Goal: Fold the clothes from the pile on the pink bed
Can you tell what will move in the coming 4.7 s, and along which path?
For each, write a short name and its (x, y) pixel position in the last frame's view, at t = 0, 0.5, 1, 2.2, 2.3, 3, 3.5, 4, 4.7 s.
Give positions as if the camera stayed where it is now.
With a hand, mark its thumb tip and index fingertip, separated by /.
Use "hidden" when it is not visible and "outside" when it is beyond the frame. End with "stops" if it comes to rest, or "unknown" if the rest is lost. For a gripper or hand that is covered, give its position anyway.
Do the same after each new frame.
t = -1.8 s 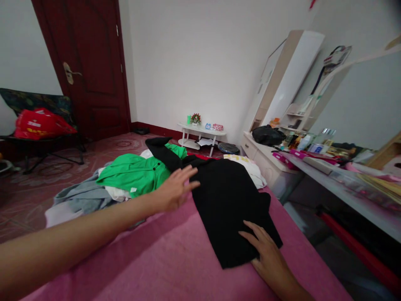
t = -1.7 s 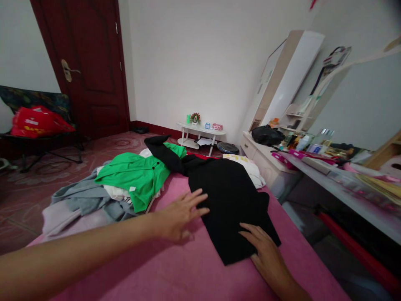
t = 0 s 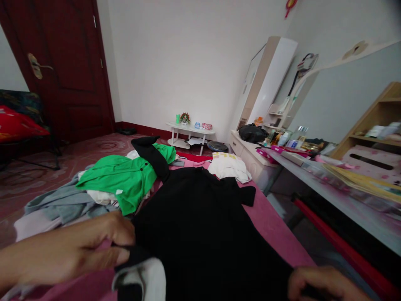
black long-sleeved top: (212, 203) (201, 216) (200, 211) (191, 210) (191, 209) (191, 215) (196, 204) (203, 200) (196, 200)

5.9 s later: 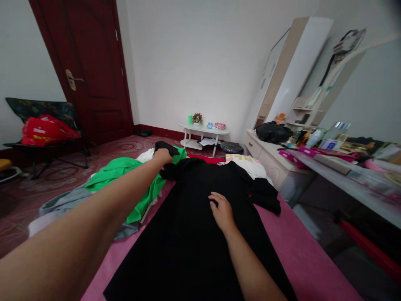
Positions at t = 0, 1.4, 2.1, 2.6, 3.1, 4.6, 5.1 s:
black long-sleeved top: (204, 213) (205, 216) (211, 227) (213, 245) (213, 245) (197, 236) (214, 236)
left hand: (175, 155)/(171, 154) (152, 247)/(163, 237) (142, 251)/(159, 247) (173, 263)/(175, 266) (195, 198)/(197, 184) (151, 247)/(153, 241) outside
right hand: (213, 201)/(208, 196) (206, 217)/(205, 209) outside/(257, 287) (275, 296)/(258, 270) (241, 196)/(237, 192) (205, 196)/(213, 190) (219, 181)/(225, 178)

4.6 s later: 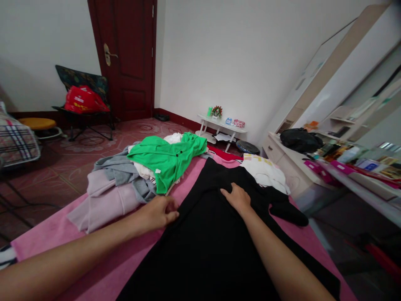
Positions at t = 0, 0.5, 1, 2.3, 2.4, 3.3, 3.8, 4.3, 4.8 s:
black long-sleeved top: (216, 219) (236, 223) (239, 214) (225, 200) (225, 200) (225, 200) (225, 208) (228, 204) (233, 201)
left hand: (176, 217)/(177, 214) (181, 277)/(184, 267) (242, 242)/(235, 229) (213, 198)/(211, 185) (213, 200)/(211, 186) (225, 224)/(224, 218) (218, 197)/(219, 200) (217, 196)/(219, 198) (224, 166)/(222, 172)
right hand: (223, 188)/(230, 184) (240, 177)/(245, 175) (249, 190)/(248, 182) (203, 170)/(206, 163) (203, 178)/(204, 171) (238, 205)/(234, 195) (270, 216)/(275, 217) (309, 214)/(305, 213) (317, 211)/(314, 196)

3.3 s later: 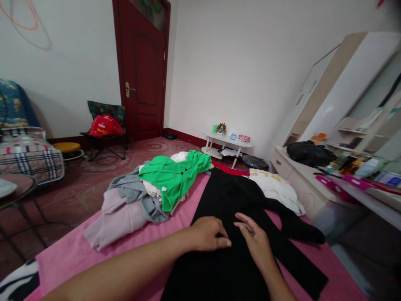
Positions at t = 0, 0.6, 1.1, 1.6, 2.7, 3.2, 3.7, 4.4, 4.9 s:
black long-sleeved top: (231, 222) (232, 229) (234, 224) (237, 219) (234, 214) (229, 217) (223, 208) (223, 207) (227, 208)
left hand: (229, 246)/(229, 239) (222, 216)/(224, 219) (221, 214)/(223, 217) (227, 183)/(226, 189) (216, 176)/(212, 170) (211, 198)/(213, 189) (205, 199)/(210, 192) (206, 195)/(210, 191) (220, 207)/(223, 200)
right hand: (243, 224)/(239, 214) (282, 238)/(288, 240) (321, 236)/(317, 234) (322, 231)/(319, 214) (188, 285)/(182, 263) (224, 229)/(219, 228) (227, 182)/(224, 180) (228, 179)/(228, 180) (217, 174)/(215, 173)

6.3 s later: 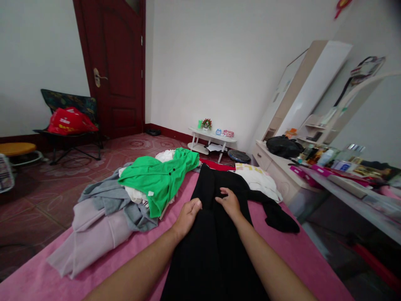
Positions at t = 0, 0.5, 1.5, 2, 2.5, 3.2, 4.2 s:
black long-sleeved top: (213, 222) (217, 217) (218, 220) (218, 221) (218, 221) (218, 221) (221, 218)
left hand: (201, 201)/(200, 212) (211, 211)/(210, 219) (203, 215)/(202, 204) (197, 207)/(201, 202) (199, 206)/(201, 202) (211, 220)/(214, 204) (216, 225)/(219, 209)
right hand: (218, 198)/(220, 189) (214, 186)/(214, 182) unknown

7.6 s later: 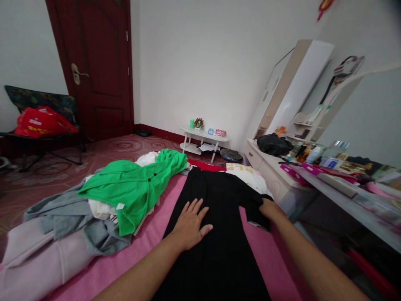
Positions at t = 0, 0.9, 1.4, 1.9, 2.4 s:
black long-sleeved top: (212, 222) (210, 233) (210, 235) (209, 228) (207, 236)
left hand: (212, 225)/(210, 208) (212, 226)/(206, 206) (212, 230)/(209, 214) (210, 227)/(209, 214) (212, 236)/(219, 234)
right hand: (261, 199)/(260, 197) (221, 198)/(225, 191) (244, 227)/(240, 220) (294, 205)/(282, 205) (237, 202)/(234, 195)

